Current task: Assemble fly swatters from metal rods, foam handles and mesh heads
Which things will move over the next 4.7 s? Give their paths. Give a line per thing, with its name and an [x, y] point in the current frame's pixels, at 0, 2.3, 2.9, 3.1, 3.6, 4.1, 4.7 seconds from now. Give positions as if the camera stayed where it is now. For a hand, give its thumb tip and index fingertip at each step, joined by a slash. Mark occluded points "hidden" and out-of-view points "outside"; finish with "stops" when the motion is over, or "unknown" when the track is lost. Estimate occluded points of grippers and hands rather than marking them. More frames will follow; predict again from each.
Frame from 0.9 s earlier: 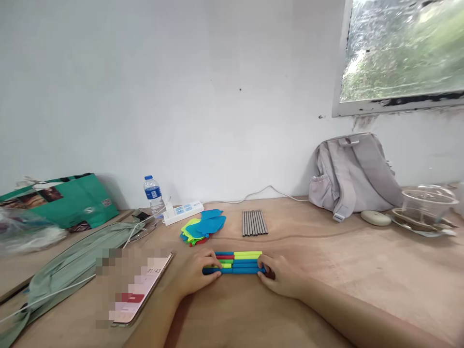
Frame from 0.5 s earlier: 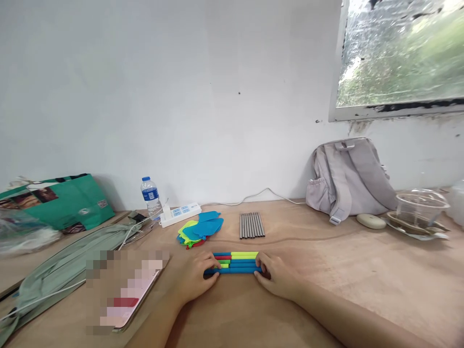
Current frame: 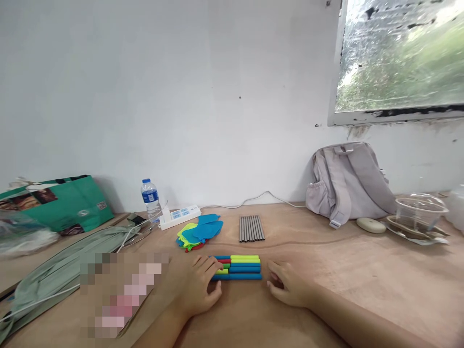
metal rod: [261, 227] [270, 236] [277, 245] [278, 244] [281, 242] [260, 267] [263, 267]
blue mesh swatter head: [202, 232] [202, 232] [203, 232] [203, 232] [189, 228] [207, 241] [214, 244]
left hand: [217, 282]/[224, 274] [196, 251]/[197, 256] [199, 245]/[205, 240] [198, 244]/[201, 243] [198, 237]/[197, 238] [227, 252]/[221, 250] [230, 256]/[224, 252]
right hand: [271, 285]/[274, 285] [277, 243]/[282, 246] [284, 249]/[285, 254] [284, 248]/[285, 254] [285, 248]/[286, 255] [272, 272]/[267, 276] [273, 270]/[267, 276]

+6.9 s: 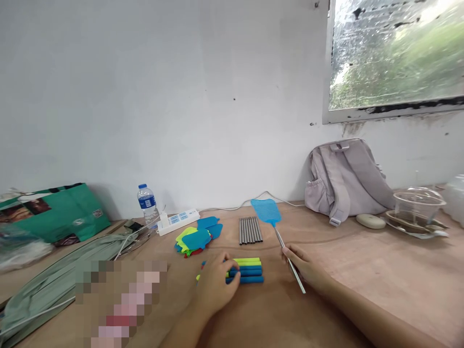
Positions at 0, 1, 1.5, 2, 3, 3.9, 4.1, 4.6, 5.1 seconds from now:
metal rod: [288, 257] [284, 258] [286, 262] [281, 269] [269, 269] [275, 278] [273, 278] [277, 257] [314, 237]
blue mesh swatter head: [266, 211] [334, 237] [350, 254] [331, 252] [307, 250] [316, 253] [317, 256] [308, 226] [288, 221]
blue foam handle: [248, 279] [249, 272] [247, 270] [248, 278] [248, 278] [254, 289] [252, 286] [256, 278] [333, 247]
left hand: [237, 272]/[239, 273] [244, 275]/[245, 276] [244, 270]/[243, 271] [244, 288]/[244, 287] [249, 280]/[245, 288] [257, 299]/[254, 290] [251, 296]/[251, 287] [263, 284]/[253, 279] [225, 259]/[221, 256]
right hand: [282, 248]/[286, 262] [285, 255]/[290, 254] [289, 254]/[289, 257] [282, 261]/[282, 266] [266, 263]/[276, 272] [269, 272]/[276, 279] [268, 273]/[276, 282] [259, 274]/[263, 273] [328, 248]/[328, 246]

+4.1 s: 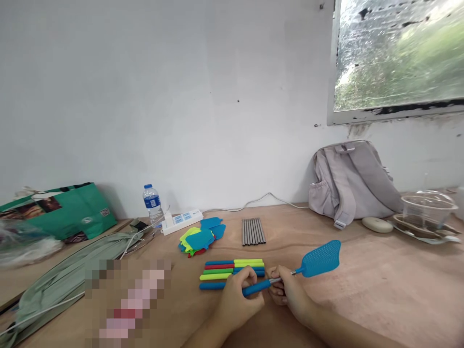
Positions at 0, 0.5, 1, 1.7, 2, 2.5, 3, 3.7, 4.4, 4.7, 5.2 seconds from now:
metal rod: [277, 279] [281, 259] [318, 239] [344, 241] stops
blue mesh swatter head: [321, 259] [312, 228] [291, 223] [318, 224] stops
blue foam handle: [256, 287] [260, 278] [338, 250] [362, 257] [373, 260] stops
metal rod: [262, 230] [262, 230] [262, 230] [262, 230] [262, 230] [263, 230] [291, 236] [298, 277] [294, 279] [298, 294] [297, 297]
blue foam handle: [213, 285] [213, 285] [213, 285] [213, 285] [213, 285] [213, 285] [216, 288] [247, 289] [245, 288] [254, 301] [262, 304]
left hand: [254, 297]/[254, 288] [266, 286]/[256, 280] [228, 259]/[224, 256] unknown
right hand: [271, 275]/[279, 283] [262, 275]/[266, 275] [332, 251]/[332, 249] [343, 254]/[339, 248] [289, 260]/[284, 258] [269, 242]/[269, 242] [294, 238]/[292, 243] [298, 268]/[289, 282] [288, 270]/[299, 291] [281, 286]/[292, 304] [279, 288]/[282, 303]

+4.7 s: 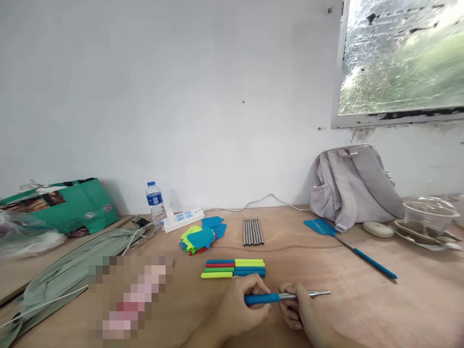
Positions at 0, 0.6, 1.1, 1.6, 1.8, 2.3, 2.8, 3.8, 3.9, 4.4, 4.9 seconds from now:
metal rod: [299, 295] [298, 298] [307, 268] [310, 251] [310, 250] [300, 250] [296, 256] [276, 266] [276, 268] [280, 267] [283, 273]
blue foam handle: [262, 299] [268, 301] [284, 280] [312, 285] [312, 284] [313, 293] [321, 310] [300, 274] [300, 276] [298, 270] hidden
blue mesh swatter head: [202, 237] [202, 237] [202, 237] [203, 240] [206, 242] [206, 242] [204, 241] [230, 262] [230, 263] [233, 264] [241, 271]
left hand: [265, 310]/[268, 304] [267, 307]/[266, 308] [214, 251]/[220, 245] [192, 254]/[204, 241] [193, 254]/[206, 244] [195, 252]/[204, 246] [199, 237]/[198, 233] [229, 249]/[229, 246] [230, 250]/[229, 246] [239, 262]/[234, 256] [247, 270]/[237, 268]
right hand: [282, 287]/[292, 306] [279, 289]/[283, 304] [292, 260]/[302, 283] [299, 252]/[310, 268] [298, 252]/[309, 267] [293, 255]/[304, 267] [287, 256]/[299, 267] [289, 275]/[277, 265] [288, 275]/[276, 266] [291, 273]/[283, 269] [291, 277]/[291, 284]

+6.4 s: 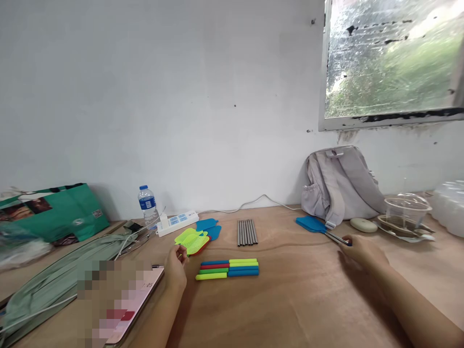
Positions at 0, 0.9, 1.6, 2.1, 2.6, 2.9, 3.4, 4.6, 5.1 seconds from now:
metal rod: [334, 238] [320, 240] stops
blue foam handle: [348, 244] [332, 247] [342, 258] stops
metal rod: [254, 231] [254, 231] [254, 231] [255, 233] [267, 235] [275, 229] [275, 248] [257, 273] [254, 275]
yellow mesh swatter head: [189, 237] [189, 237] [189, 237] [188, 239] [190, 238] [188, 229] hidden [208, 247] [206, 240]
left hand: [180, 245]/[183, 251] [176, 245]/[179, 252] [191, 258]/[195, 245] [187, 256]/[193, 245] [185, 248]/[190, 241] [188, 242]/[192, 240] unknown
right hand: [342, 244]/[341, 241] [326, 246]/[323, 244] [267, 255]/[261, 253] [259, 246]/[257, 244] [275, 244]/[275, 246] [287, 240]/[287, 249] [277, 271]/[278, 274] [268, 281]/[270, 291] [263, 283]/[269, 298]

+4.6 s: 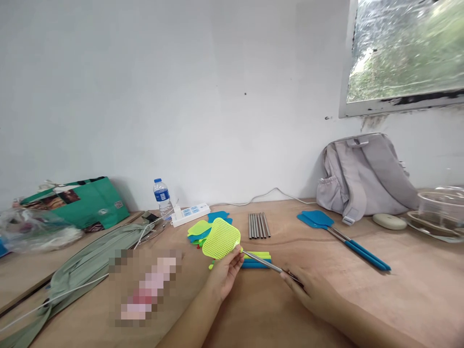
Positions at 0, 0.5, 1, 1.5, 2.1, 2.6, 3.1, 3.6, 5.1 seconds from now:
metal rod: [272, 267] [269, 269] [276, 268] [272, 269] [289, 241] [297, 243] [301, 260] [298, 265] hidden
yellow mesh swatter head: [221, 239] [220, 232] [227, 240] [224, 239] [262, 207] [302, 205] [380, 261] [365, 254] hidden
yellow foam handle: [212, 267] [212, 267] [212, 267] [212, 267] [224, 266] [227, 269] [232, 273] [256, 273] [272, 283]
left hand: [239, 248]/[237, 247] [239, 244]/[234, 239] [228, 240]/[225, 234] [227, 238]/[223, 234] [216, 270]/[223, 266] [225, 273]/[226, 271] [240, 269]/[236, 273] [254, 276]/[252, 282] [277, 284]/[268, 290]
right hand: [282, 275]/[284, 284] [277, 277]/[283, 291] [284, 275]/[292, 290] [280, 277]/[288, 289] [296, 245]/[291, 257] [295, 248]/[293, 250] [301, 251]/[296, 261] [296, 251]/[300, 261] unknown

